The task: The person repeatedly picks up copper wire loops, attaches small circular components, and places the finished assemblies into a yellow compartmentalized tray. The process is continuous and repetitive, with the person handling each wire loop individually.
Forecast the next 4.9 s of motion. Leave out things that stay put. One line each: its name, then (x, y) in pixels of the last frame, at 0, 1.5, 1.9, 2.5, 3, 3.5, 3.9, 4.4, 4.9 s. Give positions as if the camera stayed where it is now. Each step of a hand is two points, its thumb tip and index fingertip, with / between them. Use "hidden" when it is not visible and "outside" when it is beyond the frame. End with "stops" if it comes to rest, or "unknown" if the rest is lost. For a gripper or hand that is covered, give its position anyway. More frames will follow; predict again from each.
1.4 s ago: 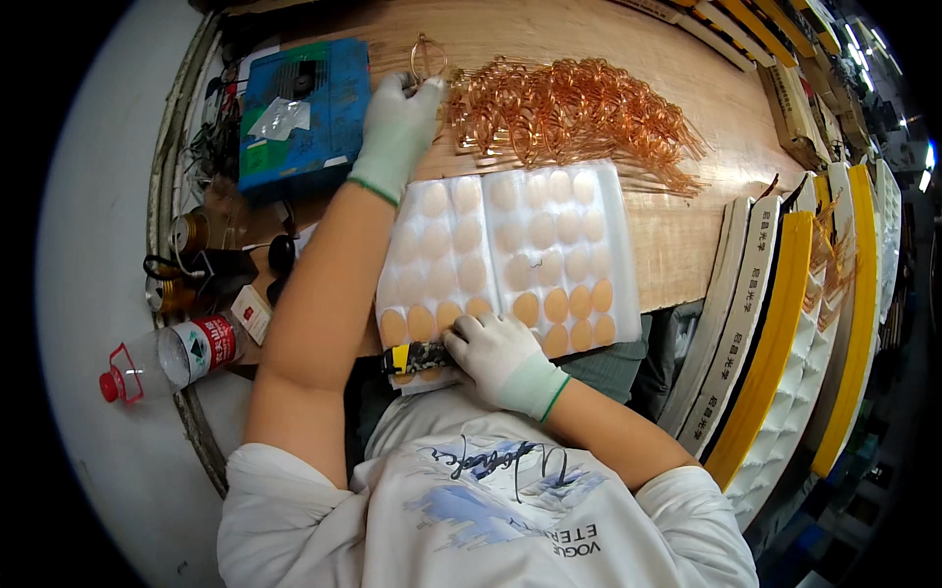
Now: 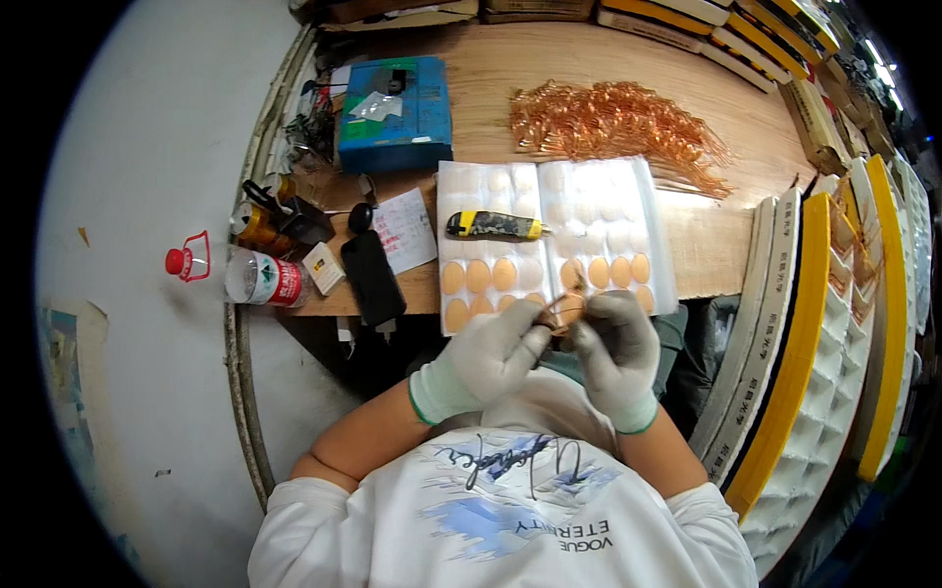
copper eyeglass frame: (564, 310) (659, 287) (591, 302) (566, 324) (582, 343) (605, 381) (607, 331) (686, 272) (696, 271)
round amber lens: (573, 273) (571, 273) (567, 305) (564, 326) (578, 344) (602, 382) (603, 331) hidden hidden
round amber lens: (508, 304) (508, 304) (508, 304) (508, 304) (508, 304) (508, 304) (508, 304) (508, 304) (526, 314)
left hand: (541, 334)/(547, 322) (574, 278)/(566, 262) (567, 314)/(568, 290) (553, 341)/(562, 330) (573, 357)/(585, 336) (594, 397)/(606, 374) (602, 344)/(602, 326) (513, 120)/(504, 128) (498, 167)/(495, 162)
right hand: (579, 330)/(587, 308) (651, 327)/(666, 265) (586, 336)/(585, 302) (579, 346)/(570, 337) (597, 361)/(594, 345) (615, 387)/(610, 371) (618, 354)/(616, 334) (686, 280)/(687, 270) (538, 319)/(539, 295)

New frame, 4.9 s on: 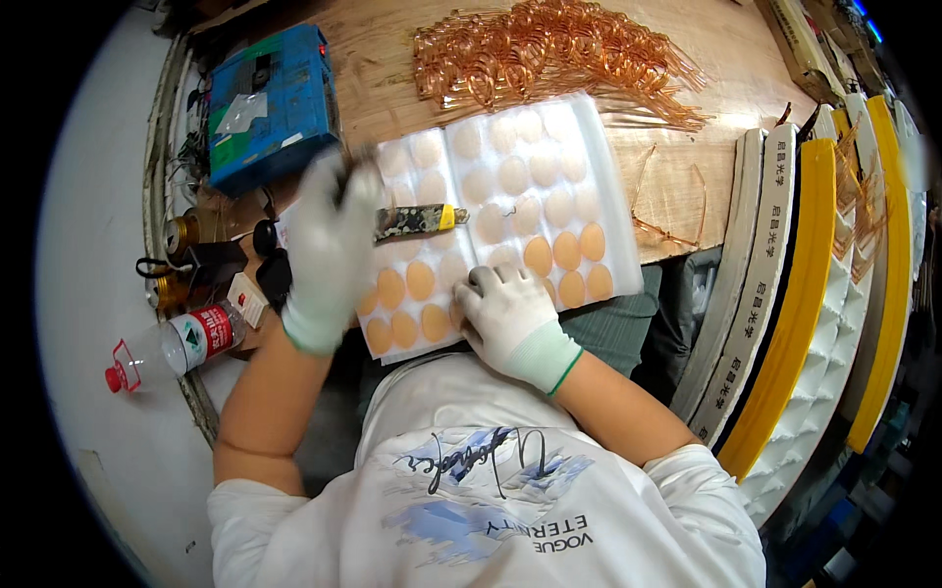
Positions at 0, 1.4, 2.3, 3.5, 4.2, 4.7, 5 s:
copper eyeglass frame: (358, 162) (528, 330) (587, 331) (514, 354) (651, 235) (665, 244) (665, 244)
copper eyeglass frame: hidden hidden hidden hidden hidden (337, 157) (420, 348)
round amber lens: (459, 316) (522, 342) hidden hidden hidden hidden hidden
round amber lens: (419, 279) (419, 279) (419, 279) (419, 279) (419, 279) (417, 276) (449, 394)
left hand: (369, 169)/(371, 156) (498, 364)/(504, 332) (526, 335)/(515, 311) (500, 374)/(492, 362) (425, 56)/(415, 71) (354, 180)/(344, 175) (402, 369)/(403, 339)
right hand: (472, 324)/(468, 297) (518, 363)/(517, 336) (589, 356)/(601, 280) (533, 379)/(518, 353) (656, 245)/(660, 212) (422, 290)/(425, 268) (470, 388)/(472, 375)

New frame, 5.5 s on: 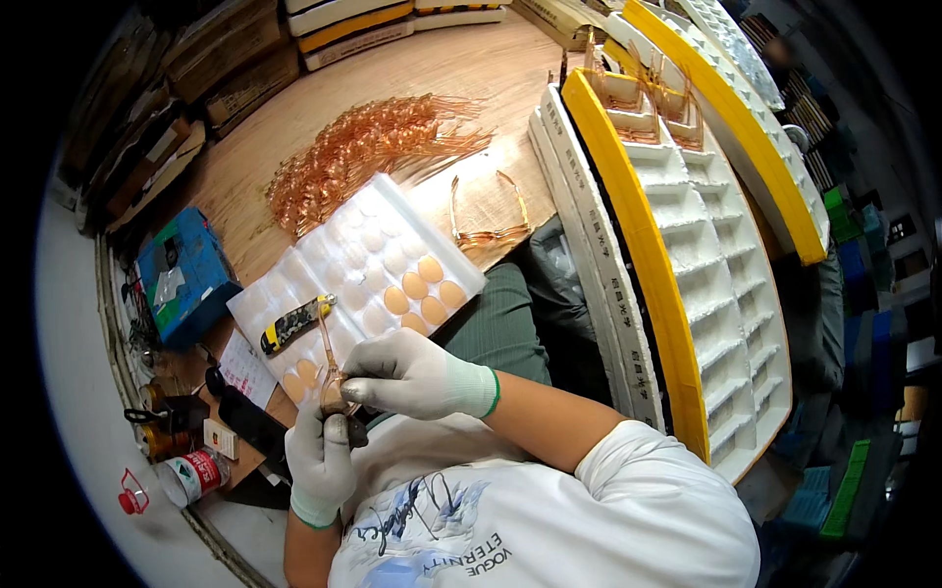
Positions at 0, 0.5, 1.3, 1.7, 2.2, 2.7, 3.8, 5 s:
copper eyeglass frame: (490, 231) (490, 231) (490, 231) (490, 231) (490, 231) (490, 231) (490, 231) (659, 170)
copper eyeglass frame: (492, 240) (492, 240) (492, 240) (492, 240) (492, 240) (492, 240) (492, 240) (659, 175)
copper eyeglass frame: (334, 391) (324, 397) (459, 316) (459, 277) (381, 365) (378, 365) (433, 323) (658, 182)
round amber lens: (396, 300) (396, 300) (396, 300) (392, 294) (357, 374) (365, 370) hidden hidden
left hand: (333, 414)/(344, 405) (330, 422)/(336, 409) (372, 289)/(363, 276) (402, 299)/(391, 292) (362, 383)/(363, 361) (360, 378)/(372, 369) (388, 375)/(380, 356) (406, 372)/(403, 362)
right hand: (352, 391)/(354, 385) (361, 406)/(365, 393) (467, 313)/(466, 306) (460, 311)/(441, 248) (391, 383)/(381, 380) (393, 381)/(385, 378) (461, 315)/(429, 294) (679, 185)/(665, 162)

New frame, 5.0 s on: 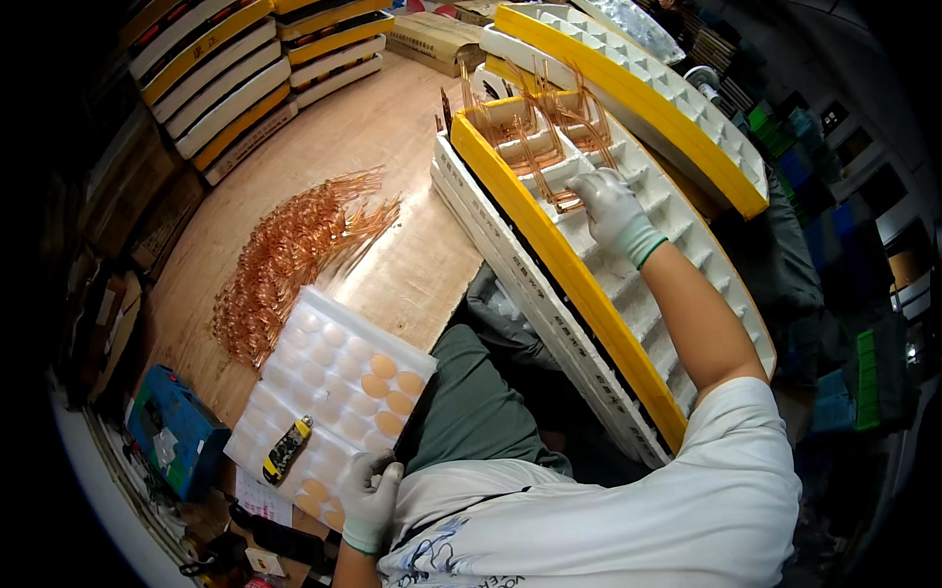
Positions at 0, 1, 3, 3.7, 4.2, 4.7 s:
round amber lens: (347, 486) (347, 486) (347, 486) (347, 493) (372, 519) (337, 520)
left hand: (395, 468)/(389, 459) (396, 458)/(390, 446) (167, 387)/(151, 378) (186, 403)/(194, 404) (351, 544)/(346, 530) (349, 534)/(350, 521)
right hand: (592, 202)/(571, 183) (583, 189)/(558, 163) (380, 297)/(319, 286) (357, 485)/(350, 480) (392, 506)/(366, 510) (342, 510)/(340, 504)

